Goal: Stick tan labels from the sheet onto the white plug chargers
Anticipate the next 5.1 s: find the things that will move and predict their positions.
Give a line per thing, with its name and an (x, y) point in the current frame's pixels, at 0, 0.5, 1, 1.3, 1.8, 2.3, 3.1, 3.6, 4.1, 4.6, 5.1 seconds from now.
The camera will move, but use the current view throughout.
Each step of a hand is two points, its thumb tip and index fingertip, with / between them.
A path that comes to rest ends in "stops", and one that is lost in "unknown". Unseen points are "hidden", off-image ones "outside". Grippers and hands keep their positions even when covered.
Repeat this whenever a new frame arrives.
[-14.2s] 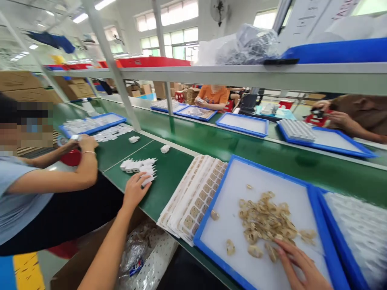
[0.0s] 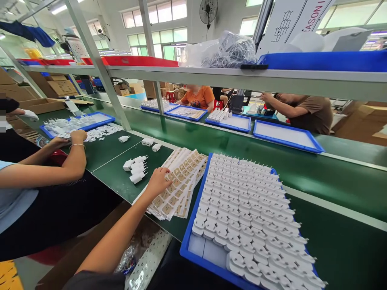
sheet of tan labels: (179, 177) (176, 178) (217, 204) (227, 207) (237, 202) (240, 205) (240, 196) (239, 191) stops
tan label: hidden hidden (211, 257) (225, 260) (251, 249) (257, 254) (277, 269) outside outside outside outside
white plug charger: hidden hidden hidden hidden hidden hidden (242, 263) (239, 260) (229, 244) (244, 266) (240, 264)
left hand: (171, 180)/(170, 174) (169, 178)/(169, 175) (209, 203)/(205, 192) (221, 207)/(217, 193) (243, 243)/(244, 231) (249, 251)/(248, 234) (242, 214)/(240, 216) (237, 271)/(236, 249) (222, 244)/(218, 231) (230, 264)/(236, 251) (235, 276)/(241, 249)

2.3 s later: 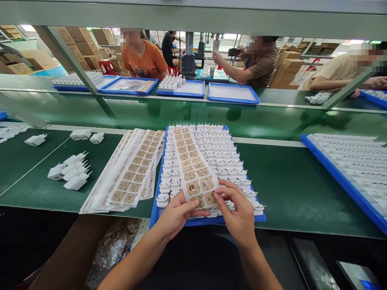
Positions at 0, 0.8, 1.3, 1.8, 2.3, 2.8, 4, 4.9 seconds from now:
sheet of tan labels: (192, 166) (194, 158) (193, 153) stops
tan label: (211, 198) (224, 202) (233, 214) (214, 234) (200, 235) (198, 240) (197, 215) (190, 212)
white plug charger: hidden (199, 211) (198, 209) (183, 204) (195, 215) (193, 215) (192, 213) (187, 210)
left hand: (203, 200)/(205, 186) (197, 173)/(197, 175) (201, 216)/(198, 201) (180, 205)/(179, 195) (188, 217)/(193, 204) (195, 222)/(196, 202) (194, 217)/(196, 203) (192, 215)/(186, 204)
right hand: (219, 194)/(215, 193) (233, 204)/(232, 207) (241, 217)/(243, 213) (222, 231)/(221, 236) (209, 222)/(209, 227) (206, 225)/(206, 228) (205, 205)/(203, 207) (194, 211)/(191, 201)

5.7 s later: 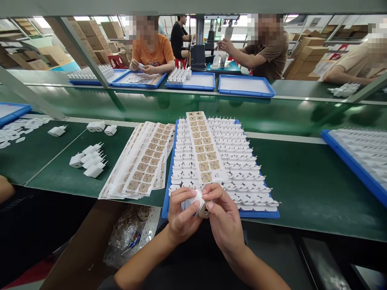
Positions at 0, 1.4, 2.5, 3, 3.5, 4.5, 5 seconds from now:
white plug charger: (197, 203) (107, 174) (77, 156) (77, 146) hidden hidden hidden
left hand: (202, 204)/(200, 206) (110, 177)/(104, 171) (75, 154)/(68, 155) (76, 143)/(72, 141) (120, 162)/(122, 154) unknown
right hand: (206, 203)/(205, 202) (193, 207)/(187, 201) unknown

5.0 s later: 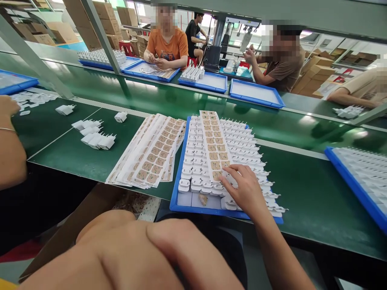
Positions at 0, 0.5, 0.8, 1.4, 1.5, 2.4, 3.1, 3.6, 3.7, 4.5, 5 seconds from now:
tan label: (217, 175) (219, 175) (219, 175) (236, 208) (235, 212) (204, 220) (214, 197) (211, 196) (210, 196) (205, 197) (204, 195)
white plug charger: (184, 185) (184, 185) (184, 185) (186, 184) (186, 184) (202, 192) (203, 197) (203, 197) (203, 197) (199, 198) (199, 197)
right hand: (222, 176)/(223, 169) (222, 174)/(221, 171) (225, 171)/(221, 172) (246, 213)/(241, 214) (245, 218)/(241, 218) (207, 214)/(207, 217) (218, 194)/(218, 194) (217, 193)/(216, 194) (216, 192)/(215, 194) (210, 191)/(211, 190) (209, 194)/(202, 186)

